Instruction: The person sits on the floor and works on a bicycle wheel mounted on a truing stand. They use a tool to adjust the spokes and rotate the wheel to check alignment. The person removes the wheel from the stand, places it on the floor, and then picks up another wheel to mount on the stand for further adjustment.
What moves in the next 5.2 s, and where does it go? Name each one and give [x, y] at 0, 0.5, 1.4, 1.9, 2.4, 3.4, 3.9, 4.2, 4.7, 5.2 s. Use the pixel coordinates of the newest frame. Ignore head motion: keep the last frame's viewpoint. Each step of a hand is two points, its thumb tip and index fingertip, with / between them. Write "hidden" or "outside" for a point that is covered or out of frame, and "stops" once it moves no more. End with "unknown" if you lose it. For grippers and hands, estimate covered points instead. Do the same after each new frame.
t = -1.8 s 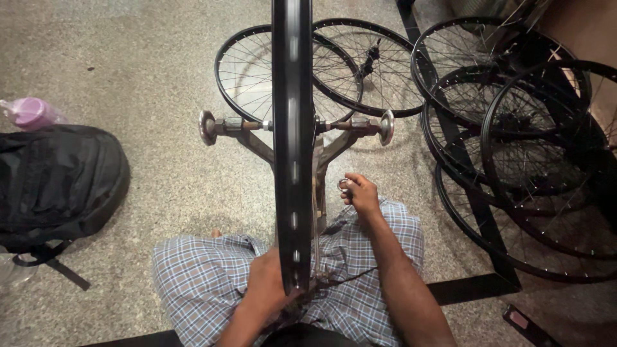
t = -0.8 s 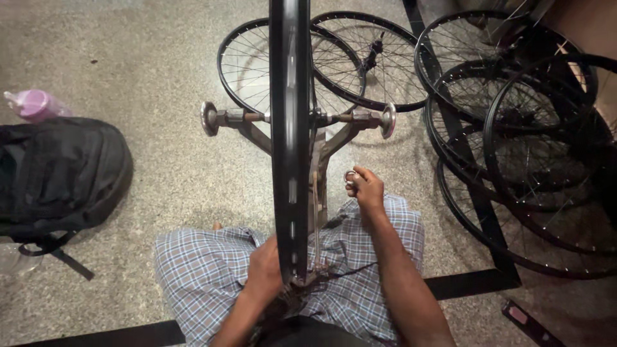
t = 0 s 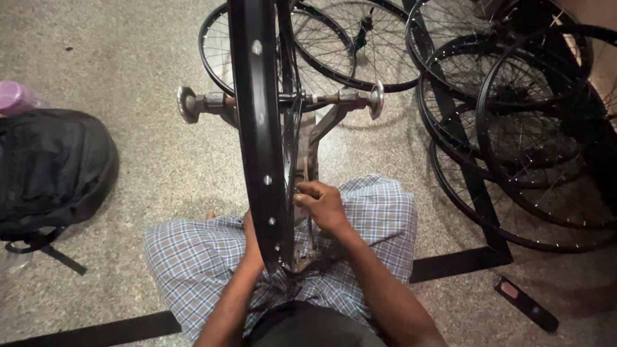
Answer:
black spoked bicycle wheel: [265, 120] [258, 124] [268, 130] [286, 128] [272, 118] [264, 110] [259, 113] [267, 113] [259, 117] [262, 122]
small ring-shaped metal spoke wrench: [296, 194] [291, 206] hidden hidden [293, 194] hidden hidden hidden [292, 137] hidden
left hand: [276, 212]/[279, 210] [293, 214]/[296, 206] [283, 220]/[282, 217] [289, 266]/[269, 235] [270, 248]/[245, 216] [261, 246]/[235, 214] [262, 229]/[237, 192] [251, 225]/[233, 193] [244, 223]/[236, 186] [255, 222]/[238, 182]
right hand: [299, 196]/[300, 187] [290, 210]/[292, 199] [293, 217]/[290, 204] [293, 237]/[267, 219] [267, 214]/[275, 198] [251, 205]/[234, 185] [283, 209]/[263, 180] [251, 204]/[263, 200] [290, 164]/[297, 151] [279, 117]/[256, 111]

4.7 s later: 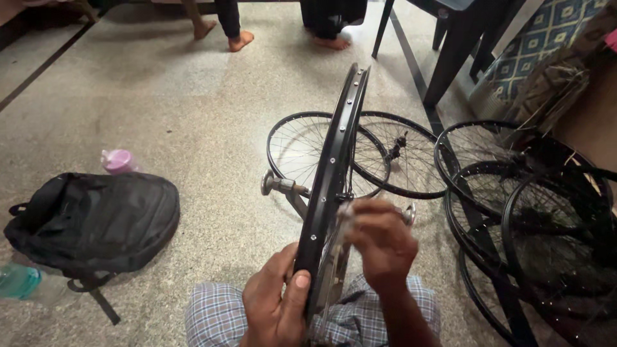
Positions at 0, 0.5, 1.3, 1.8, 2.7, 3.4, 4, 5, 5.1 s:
black spoked bicycle wheel: [326, 195] [327, 198] [330, 189] [336, 194] [334, 194] [329, 196] [331, 183] [329, 190] [329, 190]
left hand: [301, 273]/[300, 242] [309, 274]/[301, 239] [309, 271]/[305, 239] [314, 274]/[310, 242] [312, 271]/[305, 235] [318, 253]/[316, 229] [316, 239]/[310, 205] [318, 228]/[314, 193] [320, 226]/[316, 193]
right hand: [340, 233]/[348, 224] [338, 196]/[320, 189] [333, 227]/[326, 210] [306, 226]/[326, 192] [308, 217]/[330, 201] [334, 244]/[336, 233] [326, 265]/[318, 224] [324, 246]/[322, 216] [310, 230]/[330, 230]

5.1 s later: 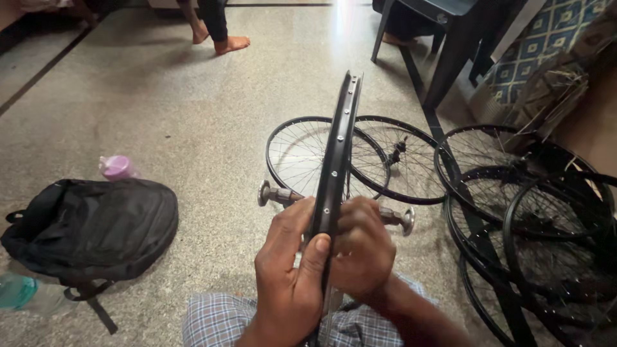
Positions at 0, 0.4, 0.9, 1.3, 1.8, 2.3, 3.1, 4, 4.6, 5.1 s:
black spoked bicycle wheel: [331, 200] [331, 193] [334, 196] [328, 203] [326, 197] [322, 198] [326, 197] [314, 195] [322, 206] [328, 197]
small ring-shaped metal spoke wrench: hidden hidden hidden [333, 260] [373, 217] [373, 221] [383, 219] [385, 230] [329, 275] hidden
left hand: [321, 238]/[317, 203] [320, 248]/[314, 206] [319, 247]/[315, 210] [322, 232]/[306, 200] [288, 320]/[287, 299] [305, 333]/[308, 318] [299, 333]/[289, 321] [302, 323]/[307, 317] [307, 311]/[301, 285] [313, 256]/[302, 216]
right hand: [311, 240]/[332, 239] [309, 259]/[308, 240] [313, 241]/[330, 243] [335, 263]/[341, 252] [375, 230]/[378, 221] [377, 229]/[381, 223] [389, 228]/[389, 222] [395, 232]/[393, 226] [326, 273]/[328, 269] [327, 238]/[311, 218]

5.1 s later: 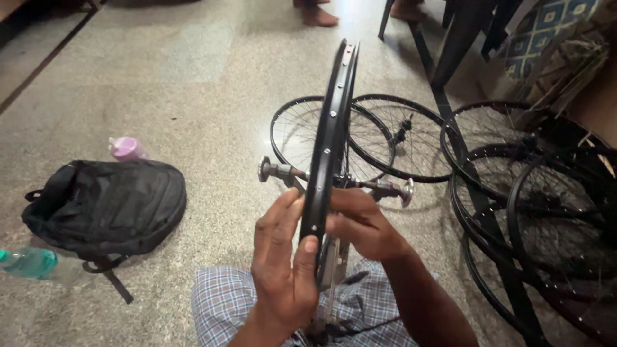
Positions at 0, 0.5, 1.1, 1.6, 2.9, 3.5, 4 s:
black spoked bicycle wheel: [322, 181] [324, 181] [320, 180] [326, 183] [334, 191] [335, 187] [335, 185]
left hand: [308, 238]/[297, 200] [311, 233]/[301, 196] [308, 230]/[298, 200] [313, 238]/[309, 203] [315, 266]/[314, 241] [314, 276]/[308, 251] [313, 275]/[308, 248]
right hand: [323, 221]/[308, 202] [303, 211]/[322, 206] [329, 219]/[320, 203] [311, 222]/[327, 217] [309, 228]/[316, 209] [303, 234]/[298, 216] [300, 220]/[325, 225]

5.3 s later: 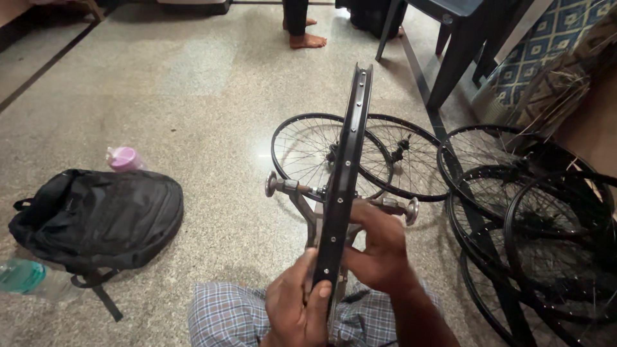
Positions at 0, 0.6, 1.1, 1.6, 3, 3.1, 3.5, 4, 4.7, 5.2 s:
black spoked bicycle wheel: [341, 198] [338, 198] [344, 193] [341, 197] [338, 196] [341, 196] [341, 197] [340, 187] [335, 198] [329, 199]
small ring-shaped metal spoke wrench: hidden hidden hidden hidden hidden hidden hidden [343, 253] [373, 260] hidden
left hand: [324, 282]/[310, 252] [321, 280]/[313, 254] [323, 285]/[308, 257] [322, 275]/[316, 259] [318, 249]/[309, 232] [324, 249]/[317, 230] [326, 250]/[312, 231] [330, 214]/[310, 177] [279, 282]/[285, 289] [288, 301]/[289, 304]
right hand: [323, 243]/[336, 213] [351, 246]/[317, 217] [314, 238]/[340, 226] [325, 209]/[324, 191] [310, 228]/[333, 232] [320, 234]/[334, 226] [337, 247]/[335, 215] [340, 260]/[344, 244] [375, 261]/[374, 254] [346, 266]/[351, 249]

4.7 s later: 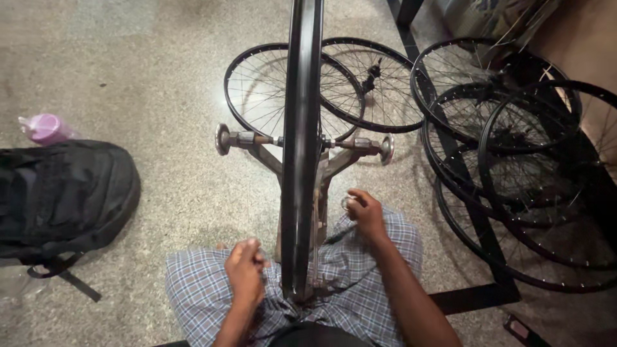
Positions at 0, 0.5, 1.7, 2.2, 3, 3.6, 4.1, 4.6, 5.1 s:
left hand: [253, 241]/[261, 246] [266, 256]/[268, 258] [294, 282]/[288, 256] [288, 280]/[287, 256] [288, 269]/[286, 253] [290, 271]/[285, 254] [288, 269]/[285, 253] [292, 269]/[293, 251] [282, 297]/[271, 277]
right hand: [351, 203]/[349, 197] [323, 213]/[326, 195] [308, 210]/[317, 200] [308, 210]/[317, 199] stops

